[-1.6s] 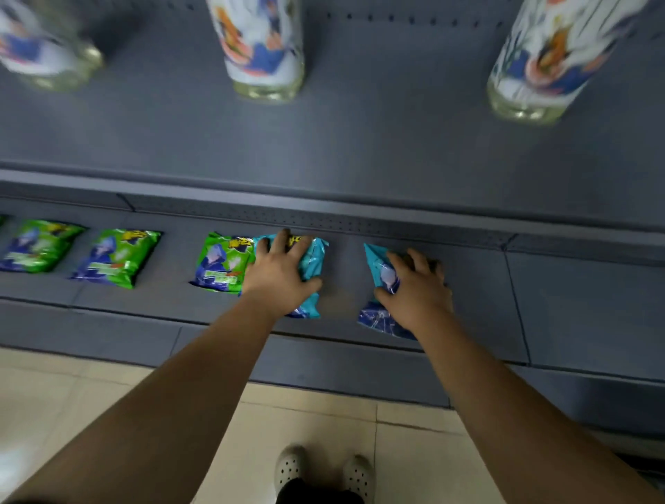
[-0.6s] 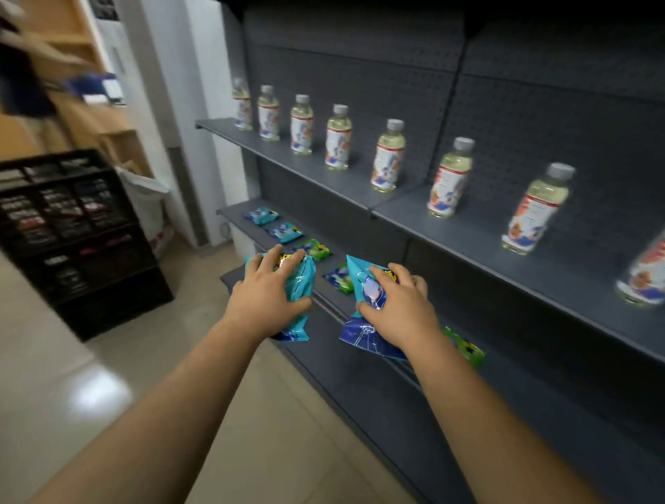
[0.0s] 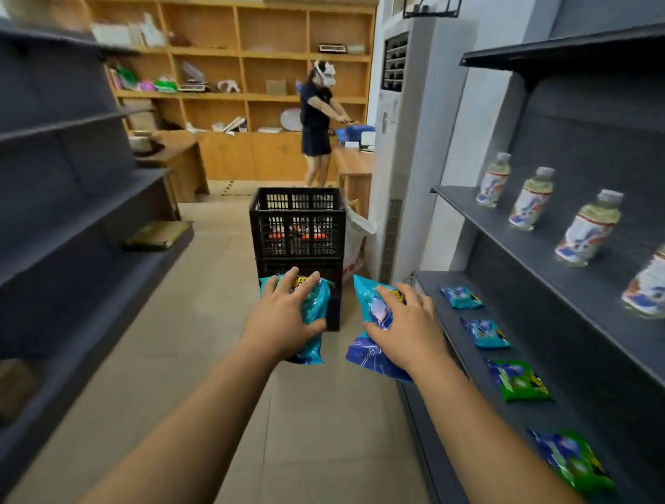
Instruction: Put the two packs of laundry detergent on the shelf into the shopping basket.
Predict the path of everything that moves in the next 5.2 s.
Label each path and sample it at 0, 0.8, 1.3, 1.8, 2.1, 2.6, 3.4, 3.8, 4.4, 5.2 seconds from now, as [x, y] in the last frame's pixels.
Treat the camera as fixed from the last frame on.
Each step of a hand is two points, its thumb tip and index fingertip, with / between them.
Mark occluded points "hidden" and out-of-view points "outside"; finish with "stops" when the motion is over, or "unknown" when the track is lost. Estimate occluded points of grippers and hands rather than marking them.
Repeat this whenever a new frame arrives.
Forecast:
teal detergent pack: [296, 317] [270, 214] [278, 186] [279, 193] [278, 217] [282, 233] [288, 236] [288, 236] hidden hidden
teal detergent pack: [380, 327] [317, 212] [313, 184] [305, 191] [308, 213] [308, 230] [310, 231] [310, 231] hidden hidden
left hand: [325, 319]/[315, 268] [286, 205]/[280, 183] [292, 177]/[287, 161] [289, 181]/[286, 170] [289, 202]/[285, 193] [290, 216]/[284, 209] [290, 186]/[289, 185] [320, 164]/[325, 159] [383, 205]/[408, 207] [575, 435]/[652, 484]
right hand: [367, 319]/[379, 283] [308, 204]/[316, 189] [307, 176]/[312, 166] [300, 182]/[304, 175] [301, 202]/[306, 198] [301, 217]/[307, 214] [299, 190]/[308, 189] [325, 165]/[340, 163] [388, 219]/[416, 226] [576, 494]/outside

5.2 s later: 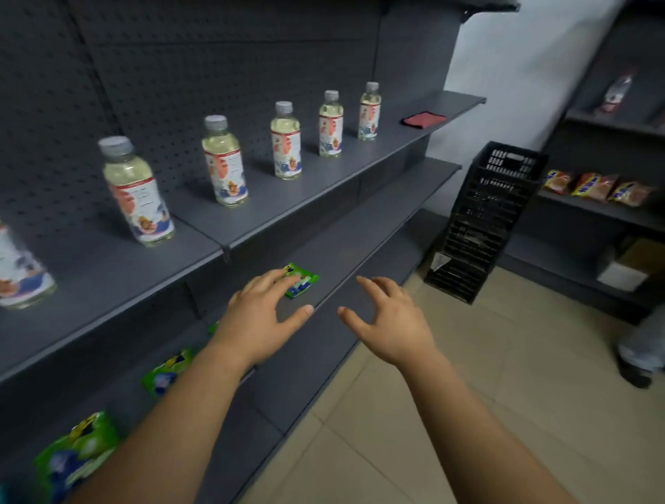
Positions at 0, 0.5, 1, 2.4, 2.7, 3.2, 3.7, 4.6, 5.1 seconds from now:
green detergent pack: [215, 327] [215, 327] [215, 327] [243, 323] [244, 323] [260, 295] [279, 284] outside hidden
green detergent pack: [299, 280] [299, 280] [299, 280] [288, 284] [289, 286] [294, 271] [303, 259] outside hidden
left hand: [308, 308]/[299, 279] [344, 261]/[322, 251] [286, 279]/[263, 276] [255, 318]/[232, 306] [253, 317]/[233, 307] [267, 291]/[245, 279] [292, 274]/[251, 269] outside unknown
right hand: [342, 307]/[359, 275] [357, 259]/[356, 241] [304, 273]/[300, 259] [283, 296]/[271, 275] [285, 295]/[274, 277] [292, 276]/[278, 257] [307, 267]/[282, 243] outside unknown

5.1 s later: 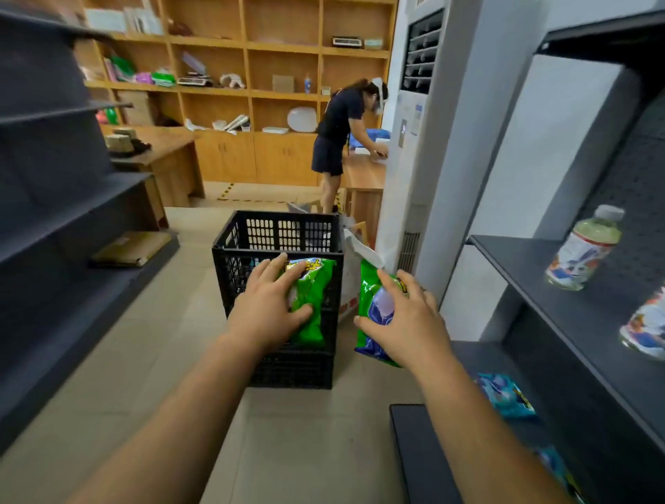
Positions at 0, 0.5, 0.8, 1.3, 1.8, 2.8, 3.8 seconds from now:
green detergent pack: [303, 300] [262, 220] [271, 206] [269, 220] [266, 247] [261, 221] hidden
green detergent pack: [380, 313] [306, 216] [309, 205] [300, 221] [298, 248] [287, 225] hidden
left hand: [309, 305]/[303, 258] [267, 225]/[260, 199] [276, 210]/[272, 190] [274, 218]/[269, 207] [271, 241]/[269, 233] [274, 206]/[271, 197] [354, 283]/[402, 281]
right hand: [355, 316]/[381, 266] [292, 222]/[307, 195] [297, 210]/[309, 189] [289, 221]/[299, 209] [286, 245]/[295, 236] [288, 208]/[301, 205] [371, 326]/[429, 340]

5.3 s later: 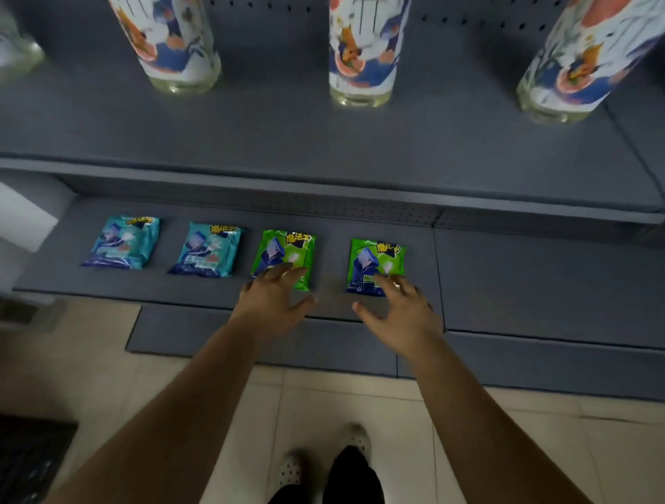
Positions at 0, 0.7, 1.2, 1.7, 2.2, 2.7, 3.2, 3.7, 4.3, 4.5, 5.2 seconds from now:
green detergent pack: [284, 259] [284, 259] [289, 260] [283, 262] [269, 270] [172, 399] outside hidden hidden hidden outside
green detergent pack: [376, 267] [376, 267] [373, 268] [372, 269] [364, 277] [344, 369] outside hidden hidden hidden outside
left hand: [314, 296]/[303, 264] [313, 266]/[303, 235] [312, 267]/[304, 230] [308, 268]/[301, 233] [295, 273]/[285, 226] [212, 415]/[167, 312] unknown
right hand: [357, 301]/[378, 269] [347, 273]/[368, 241] [345, 273]/[365, 236] [345, 276]/[363, 239] [334, 287]/[356, 235] [304, 411]/[322, 299] outside unknown

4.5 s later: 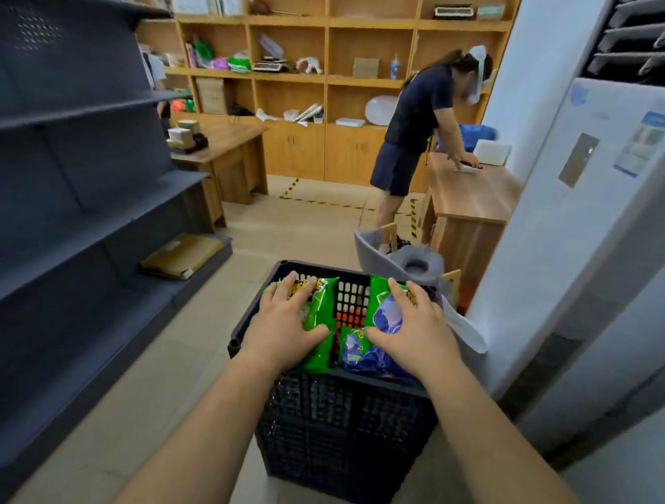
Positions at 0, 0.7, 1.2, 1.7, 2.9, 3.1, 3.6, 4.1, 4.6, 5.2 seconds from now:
green detergent pack: [308, 323] [314, 303] [311, 320] [320, 329] stops
green detergent pack: [393, 324] [367, 312] [362, 333] [355, 339] stops
left hand: [325, 325]/[313, 272] [329, 300]/[326, 275] [329, 316]/[324, 293] [333, 303]/[328, 288] outside/[591, 484] unknown
right hand: [364, 325]/[392, 274] [348, 307]/[366, 284] [346, 324]/[361, 306] [353, 308]/[369, 297] outside unknown

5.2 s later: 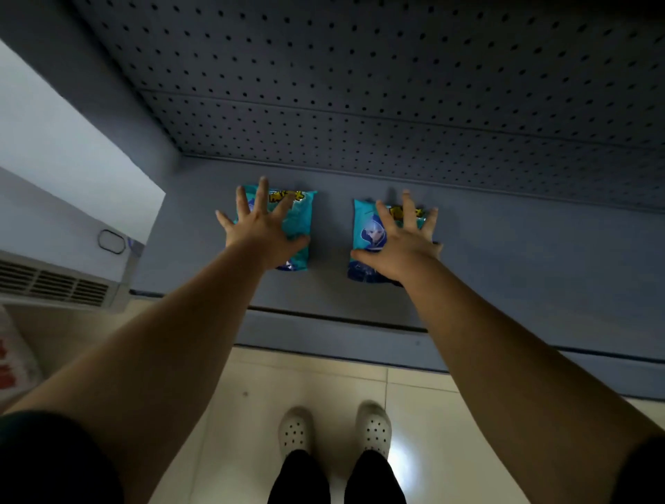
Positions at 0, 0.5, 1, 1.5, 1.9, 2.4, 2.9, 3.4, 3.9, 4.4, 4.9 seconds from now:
teal detergent pack: [279, 227] [272, 227] [254, 238] [118, 467] hidden hidden hidden hidden hidden hidden hidden
teal detergent pack: [386, 240] [386, 241] [389, 256] [402, 362] hidden hidden hidden hidden outside outside hidden
left hand: [308, 237]/[291, 190] [301, 240]/[287, 193] [287, 247]/[273, 188] [230, 403]/[168, 290] unknown
right hand: [351, 255]/[379, 200] [351, 256]/[375, 201] [355, 272]/[379, 210] [337, 407]/[361, 271] unknown

